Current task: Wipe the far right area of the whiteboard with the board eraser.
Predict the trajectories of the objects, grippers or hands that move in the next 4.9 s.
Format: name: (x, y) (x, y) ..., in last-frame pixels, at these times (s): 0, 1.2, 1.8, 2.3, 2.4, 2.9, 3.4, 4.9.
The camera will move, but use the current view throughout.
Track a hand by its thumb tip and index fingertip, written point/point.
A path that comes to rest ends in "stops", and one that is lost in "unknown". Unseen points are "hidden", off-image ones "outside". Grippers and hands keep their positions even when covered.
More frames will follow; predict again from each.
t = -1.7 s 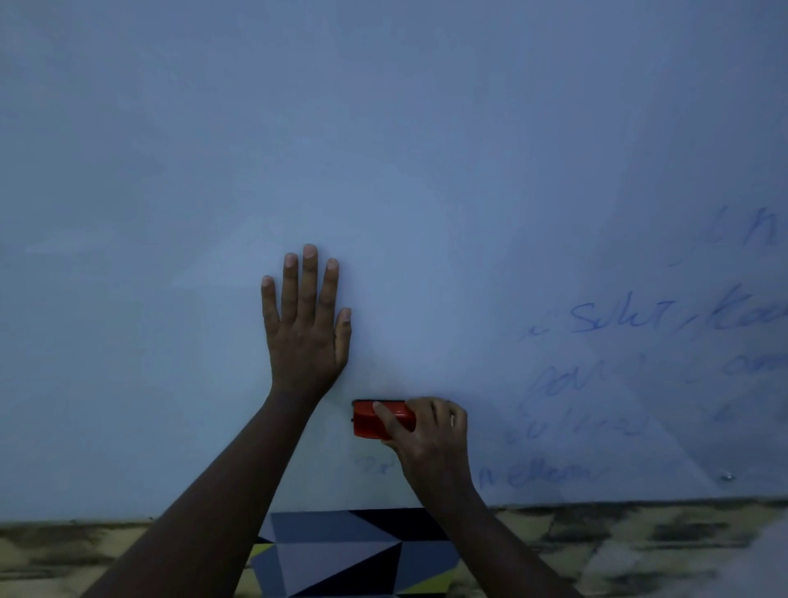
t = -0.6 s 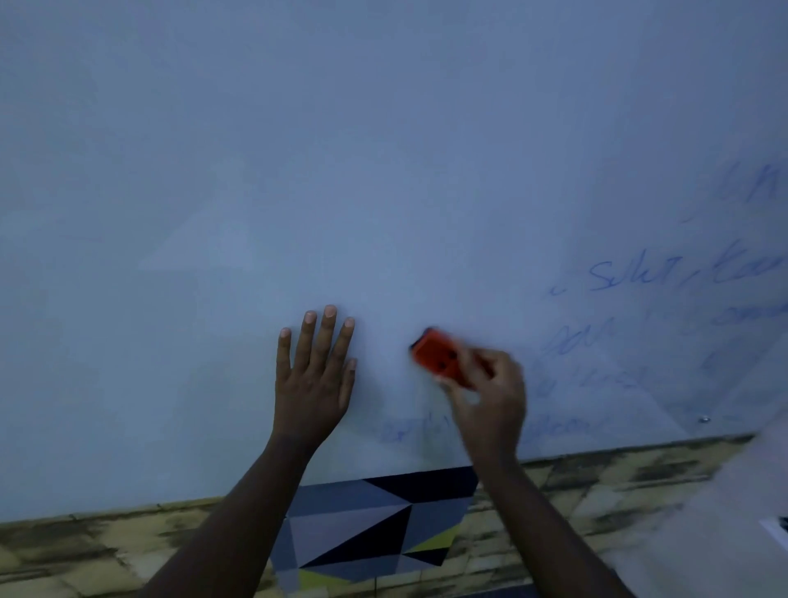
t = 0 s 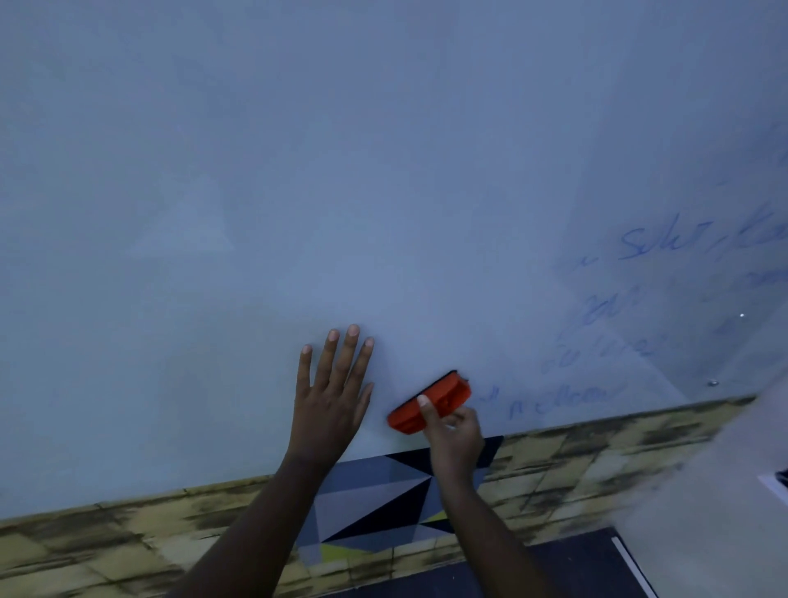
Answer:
red board eraser: (430, 402) (469, 411) (532, 389) (557, 415) (568, 396) (485, 390) (503, 424) (533, 374)
left hand: (366, 380)/(359, 339) (387, 391)/(395, 350) (451, 393)/(470, 355) (452, 390)/(460, 356) (433, 398)/(435, 367) (381, 430)/(373, 398) (389, 438)/(385, 406) (495, 390)/(487, 351)
right hand: (418, 405)/(434, 418) (479, 400)/(469, 411) (539, 378)/(529, 392) (570, 398)/(555, 410) (574, 385)/(572, 388) (483, 404)/(494, 371) (512, 433)/(520, 407) (524, 384)/(547, 359)

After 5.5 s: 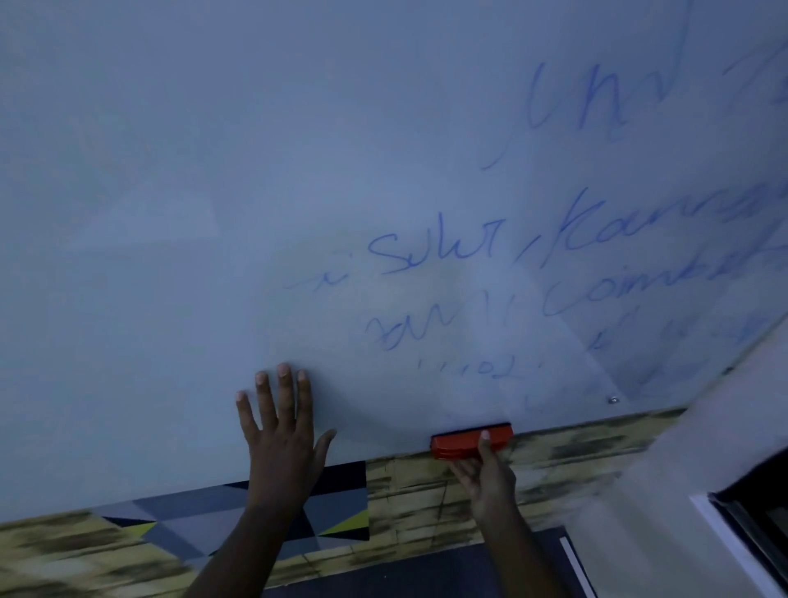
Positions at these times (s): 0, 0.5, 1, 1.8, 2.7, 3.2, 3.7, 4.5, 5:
red board eraser: (472, 441) (368, 401) (500, 395) (465, 436) (469, 348) (389, 349) (382, 303) (289, 312) (583, 232)
left hand: (329, 426)/(292, 371) (316, 422)/(296, 375) (291, 404)/(277, 360) (261, 414)/(267, 369) (249, 387)/(243, 349) (257, 348)/(248, 308) (218, 325)/(213, 280) (258, 297)/(198, 240) (248, 289)/(195, 236)
right hand: (485, 435)/(475, 444) (358, 422)/(381, 381) (496, 390)/(521, 391) (467, 424)/(470, 431) (472, 345)/(503, 329) (373, 368)/(408, 323) (377, 317)/(421, 267) (270, 331)/(304, 267) (585, 212)/(611, 207)

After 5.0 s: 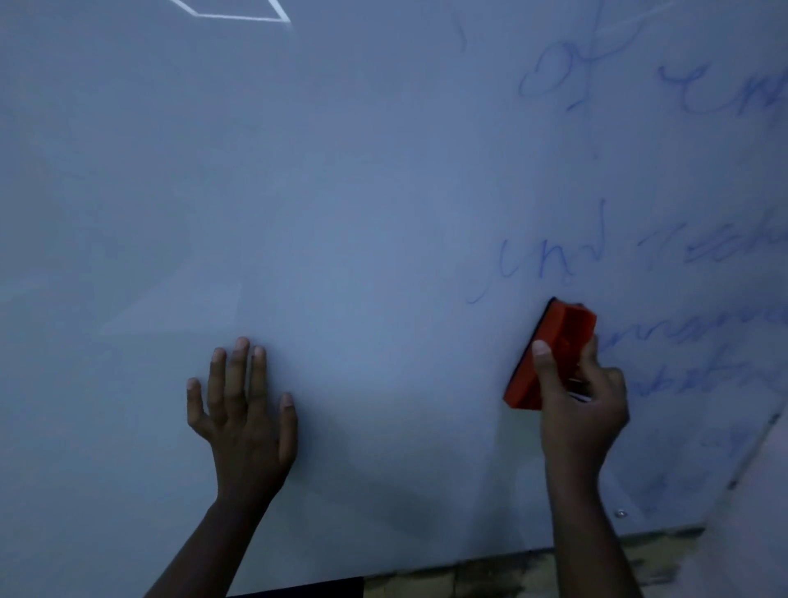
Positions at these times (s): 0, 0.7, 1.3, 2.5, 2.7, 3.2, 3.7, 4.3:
red board eraser: (553, 354) (372, 303) (536, 242) (500, 83) (371, 54) outside outside outside
left hand: (278, 390)/(246, 347) (302, 319)/(258, 266) (306, 285)/(272, 233) (308, 98)/outside (310, 101)/outside outside outside outside
right hand: (548, 342)/(575, 333) (363, 314)/(412, 269) (502, 235)/(541, 222) (462, 90)/(516, 54) (351, 52)/outside outside outside outside

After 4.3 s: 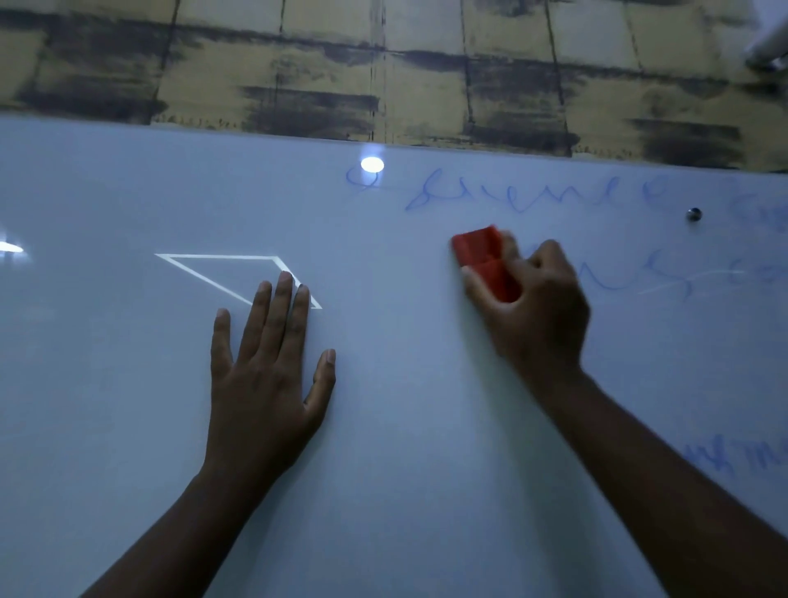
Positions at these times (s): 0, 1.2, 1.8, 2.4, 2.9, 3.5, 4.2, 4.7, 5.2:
red board eraser: (488, 264) (402, 168) (389, 214) (591, 193) (502, 231) (643, 268) (514, 384) (632, 439) (644, 477)
left hand: (318, 351)/(290, 287) (284, 256)/(260, 201) (295, 259)/(263, 207) (433, 286)/(409, 232) (436, 289)/(410, 234) (426, 307)/(402, 254) (444, 416)/(414, 353) (459, 483)/(422, 421) (473, 544)/(434, 479)
right hand: (480, 267)/(515, 231) (398, 175)/(417, 136) (378, 232)/(394, 188) (581, 202)/(606, 165) (490, 249)/(507, 198) (629, 270)/(655, 234) (525, 398)/(518, 354) (623, 461)/(658, 400) (664, 502)/(669, 445)

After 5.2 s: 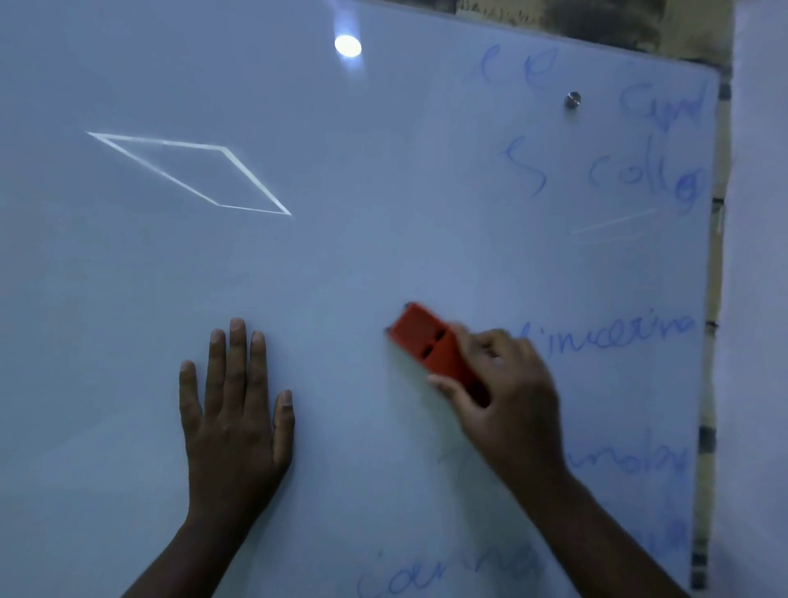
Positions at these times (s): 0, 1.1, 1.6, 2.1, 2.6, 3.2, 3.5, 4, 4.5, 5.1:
red board eraser: (438, 349) (549, 429) (367, 544) (540, 503) outside (498, 593) outside outside outside outside
left hand: (277, 393)/(243, 338) (282, 451)/(251, 399) (288, 469)/(256, 418) (284, 509)/(255, 460) (287, 532)/(258, 480) (287, 557)/(261, 506) (286, 571)/(262, 519) (285, 597)/(263, 545) outside/(268, 585) outside
right hand: (445, 368)/(471, 324) (534, 448)/(577, 412) (362, 580)/(389, 516) (531, 513)/(562, 490) outside/(385, 591) outside/(508, 593) outside outside outside outside

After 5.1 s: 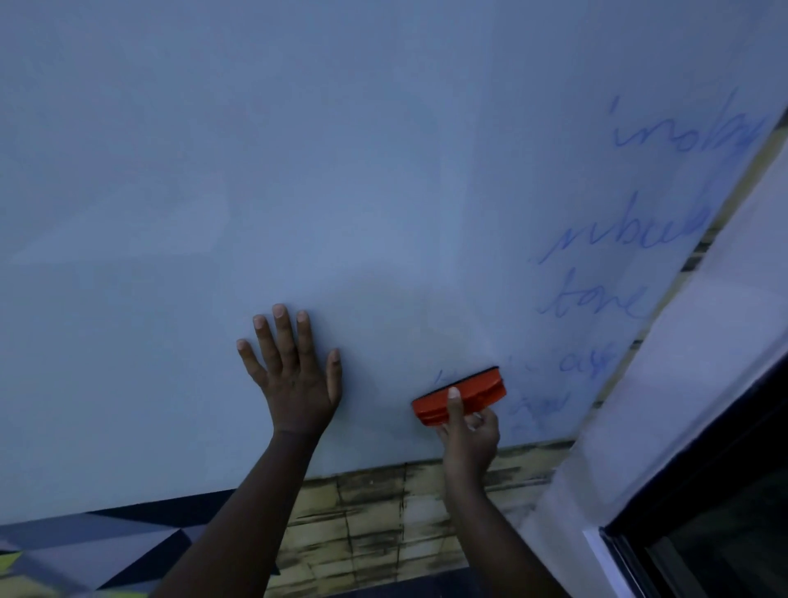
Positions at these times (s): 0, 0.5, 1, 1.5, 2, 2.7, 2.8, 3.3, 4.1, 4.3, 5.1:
red board eraser: (459, 396) (462, 398) (418, 453) (437, 407) (449, 431) (534, 429) (559, 422) (538, 439) (554, 396) (574, 409) (582, 379)
left hand: (331, 347)/(290, 311) (343, 371)/(302, 337) (354, 391)/(310, 350) (345, 423)/(314, 377) (354, 443)/(337, 399) (429, 411)/(428, 351) (430, 418)/(431, 353) (422, 427)/(433, 356) (421, 433)/(438, 363) (426, 439)/(439, 362) (447, 409)/(433, 367)
right hand: (458, 383)/(461, 408) (456, 396)/(460, 408) (418, 442)/(414, 451) (437, 404)/(428, 421) (449, 423)/(446, 438) (553, 421)/(545, 435) (568, 417)/(562, 432) (545, 433)/(537, 445) (566, 392)/(563, 393) (589, 399)/(579, 405) (584, 382)/(589, 376)

